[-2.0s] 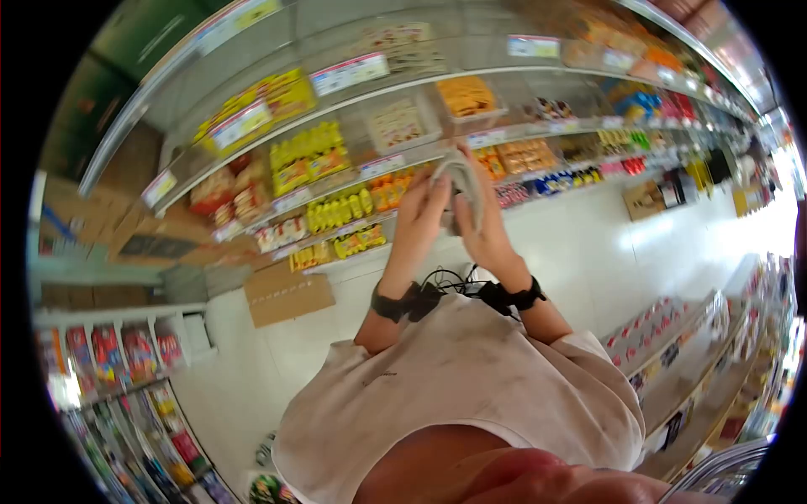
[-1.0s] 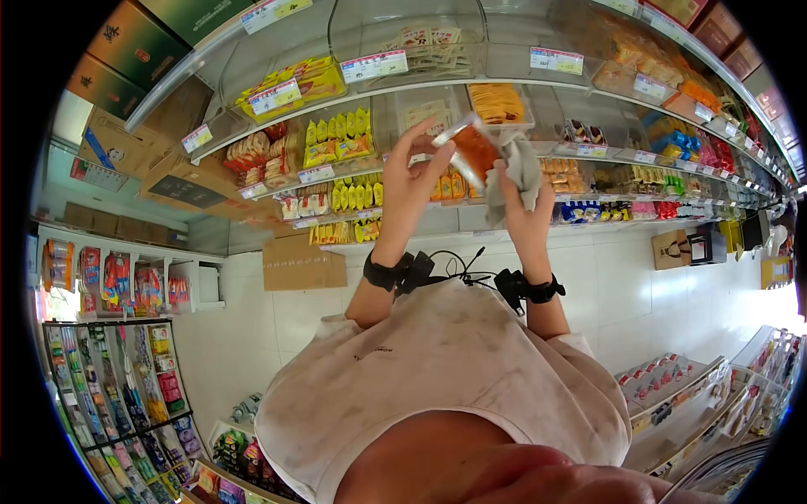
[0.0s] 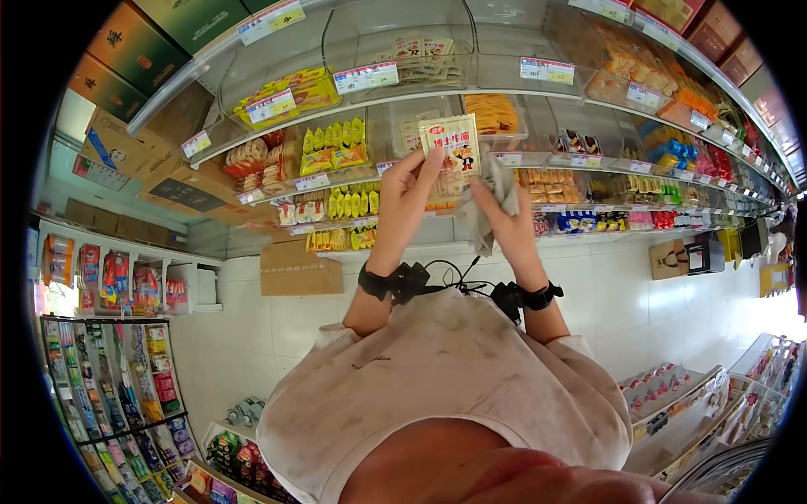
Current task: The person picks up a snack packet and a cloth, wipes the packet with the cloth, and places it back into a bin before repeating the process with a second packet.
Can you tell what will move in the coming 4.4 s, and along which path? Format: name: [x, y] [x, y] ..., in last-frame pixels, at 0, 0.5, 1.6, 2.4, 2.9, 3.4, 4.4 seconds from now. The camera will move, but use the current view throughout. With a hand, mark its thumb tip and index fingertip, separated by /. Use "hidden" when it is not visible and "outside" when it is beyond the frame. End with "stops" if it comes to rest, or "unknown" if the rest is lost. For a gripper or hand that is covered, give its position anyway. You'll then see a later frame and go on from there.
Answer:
grey cloth: [492, 202] [514, 169] [375, 172] [400, 43] [459, 62] [458, 138] [412, 129]
cream snack packet: [450, 154] [474, 195] [393, 142] [402, 81] [408, 52] stops
left hand: [442, 153]/[447, 172] [465, 206]/[469, 194] [367, 165]/[374, 161] [384, 39]/[390, 29] [401, 43]/[390, 57] [422, 133]/[422, 124] [433, 183]/[423, 151]
right hand: [480, 184]/[477, 174] [512, 160]/[510, 152] [378, 188]/[364, 143] [409, 54]/[402, 34] [449, 56]/[452, 48] [451, 132]/[451, 125] [405, 133]/[417, 134]

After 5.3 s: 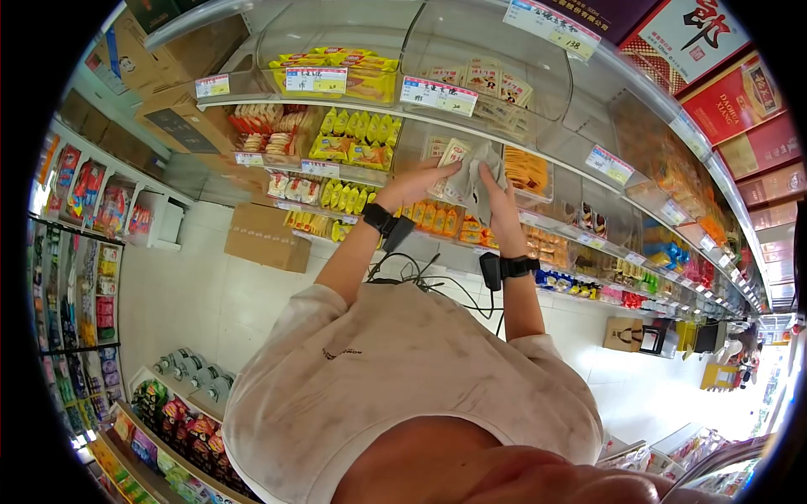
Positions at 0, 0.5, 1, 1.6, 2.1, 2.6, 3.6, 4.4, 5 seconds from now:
grey cloth: [480, 176] [457, 203] [438, 212] [487, 186] [536, 207] [528, 215] [505, 204] [454, 234] [490, 213]
cream snack packet: [451, 166] [417, 186] [403, 197] [438, 167] [449, 141] [447, 164] [451, 177] [362, 218] [456, 215]
cream snack packet: hidden hidden hidden hidden hidden hidden [472, 186] [425, 214] [483, 238]
left hand: [460, 164]/[461, 163] [415, 183]/[424, 179] [402, 196]/[410, 193] [441, 163]/[449, 161] [458, 144]/[449, 140] [456, 161]/[452, 155] [466, 203]/[471, 182] [373, 212]/[383, 205] [470, 233]/[474, 205]
right hand: [485, 165]/[485, 159] [465, 194]/[467, 191] [421, 223]/[434, 212] [476, 185]/[481, 174] [533, 201]/[531, 195] [535, 204]/[528, 200] [496, 206]/[504, 189] [448, 212]/[456, 207] [480, 215]/[486, 191]

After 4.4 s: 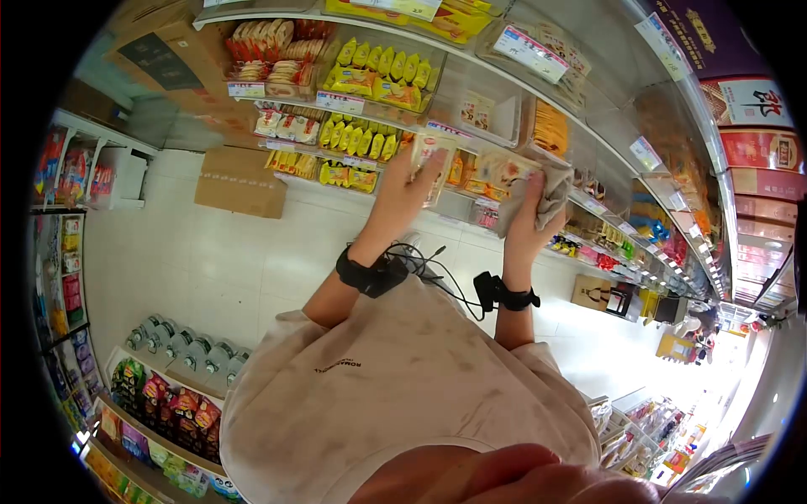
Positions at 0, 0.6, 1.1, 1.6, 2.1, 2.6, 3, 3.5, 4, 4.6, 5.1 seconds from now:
grey cloth: [535, 197] [560, 180] [607, 226] [604, 249] [596, 224] [593, 217] [583, 226] [476, 234] [546, 205] [551, 248] [528, 241]
cream snack packet: [429, 166] [544, 179] [573, 192] [610, 213] [594, 235] [571, 215] [495, 187] [478, 173] [501, 174] [512, 189] [479, 171]
cream snack packet: [504, 171] [547, 201] [572, 222] [622, 223] [597, 240] [561, 238] [546, 202] [527, 204] [507, 206] [519, 228] [510, 207]
left hand: [449, 162]/[450, 154] [562, 201]/[553, 171] [580, 207]/[574, 193] [608, 223]/[605, 213] [601, 258]/[596, 238] [573, 247]/[564, 228] [514, 204]/[508, 187] [480, 190]/[490, 178] [515, 212]/[504, 194] [520, 214]/[516, 194] [499, 187]/[494, 178]
right hand: [535, 175]/[537, 170] [557, 182]/[554, 157] [599, 226]/[601, 217] [594, 247]/[620, 223] [593, 227]/[593, 213] [598, 213]/[592, 197] [576, 211]/[578, 202] [467, 235]/[483, 185] [540, 206]/[541, 196] [547, 235]/[542, 224] [523, 245]/[534, 216]

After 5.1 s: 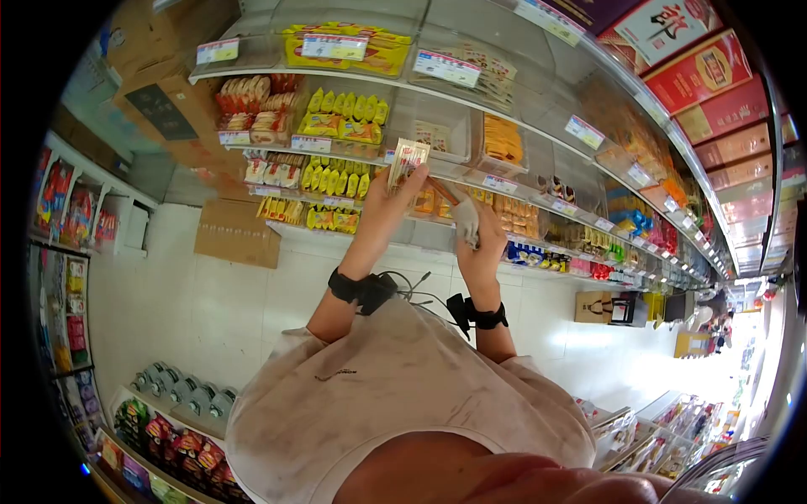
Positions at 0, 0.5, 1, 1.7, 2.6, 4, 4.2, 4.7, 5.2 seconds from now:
grey cloth: [467, 220] [411, 234] [461, 191] [548, 130] [540, 104] [442, 201] [472, 194] [515, 179] [547, 207]
cream snack packet: [407, 165] [376, 167] [424, 157] [489, 61] hidden [401, 189] [430, 172] [481, 182] [523, 191]
cream snack packet: [443, 193] [405, 197] [423, 190] [470, 69] [445, 36] [473, 58] stops
left hand: [424, 173]/[425, 171] [386, 191]/[387, 180] [436, 194]/[437, 177] [512, 87]/[503, 78] [508, 45]/[491, 52] [395, 190]/[392, 182] [409, 177]/[387, 143] [503, 197]/[501, 186] [505, 184]/[494, 163]
right hand: [466, 227]/[464, 195] [400, 221]/[405, 211] [454, 176]/[456, 174] [537, 131]/[550, 119] [538, 114]/[552, 93] [429, 190]/[432, 186] [451, 188]/[455, 177] [503, 188]/[515, 153] [537, 203]/[536, 197]

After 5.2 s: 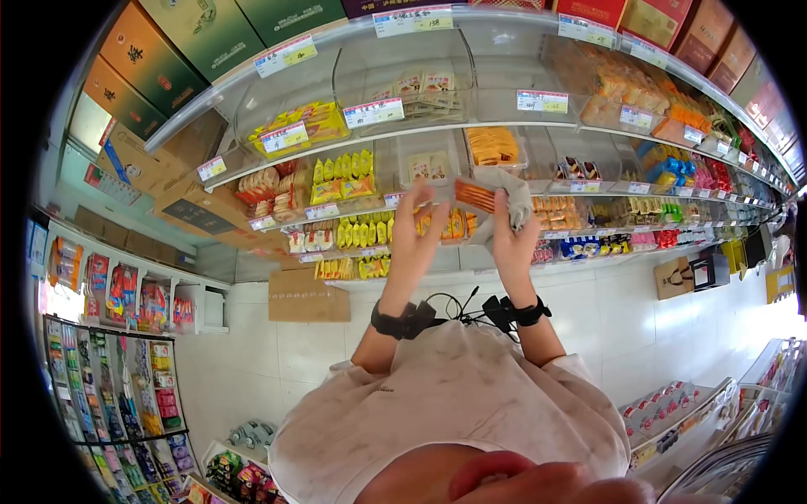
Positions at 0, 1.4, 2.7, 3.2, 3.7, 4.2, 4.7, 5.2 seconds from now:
grey cloth: [508, 202] [523, 208] [506, 221] [489, 211] [484, 234] [469, 208] [404, 240] [395, 242]
cream snack packet: [474, 197] [454, 203] [466, 214] [444, 228] [432, 230] [428, 211] [354, 229] [334, 239]
left hand: [434, 200]/[431, 182] [452, 205]/[451, 202] [473, 219]/[473, 209] [456, 231]/[451, 218] [422, 234]/[426, 221] [414, 230]/[403, 208] [362, 238]/[377, 240] [349, 253]/[350, 240]
right hand: [493, 202]/[493, 196] [538, 186]/[521, 186] [499, 203]/[487, 206] [475, 220]/[473, 219] [472, 224]/[469, 220] [444, 220]/[446, 211] [381, 241]/[383, 228] [382, 232]/[384, 235]

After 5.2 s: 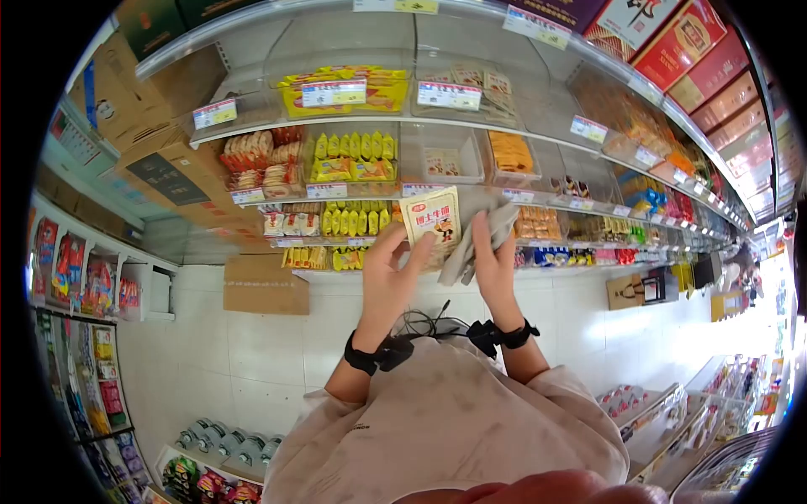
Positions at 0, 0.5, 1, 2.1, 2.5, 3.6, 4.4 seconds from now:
grey cloth: [482, 237] [534, 170] [510, 134] [527, 160] [486, 188] [459, 142] [487, 183]
cream snack packet: [431, 224] [450, 200] [470, 95] hidden hidden [470, 78] [470, 78]
cream snack packet: [443, 163] [443, 163] [443, 163] [443, 163] [443, 163] hidden [455, 191]
left hand: [433, 243]/[433, 227] [459, 210]/[459, 202] [471, 98]/[482, 93] [446, 147]/[448, 152] [443, 177]/[446, 177] [450, 131]/[455, 146] [458, 176]/[445, 196]
right hand: [469, 224]/[468, 227] [541, 166]/[527, 161] [511, 152]/[508, 117] [535, 140]/[523, 144] [490, 168]/[481, 173] [455, 132]/[453, 147] [477, 171]/[470, 168]

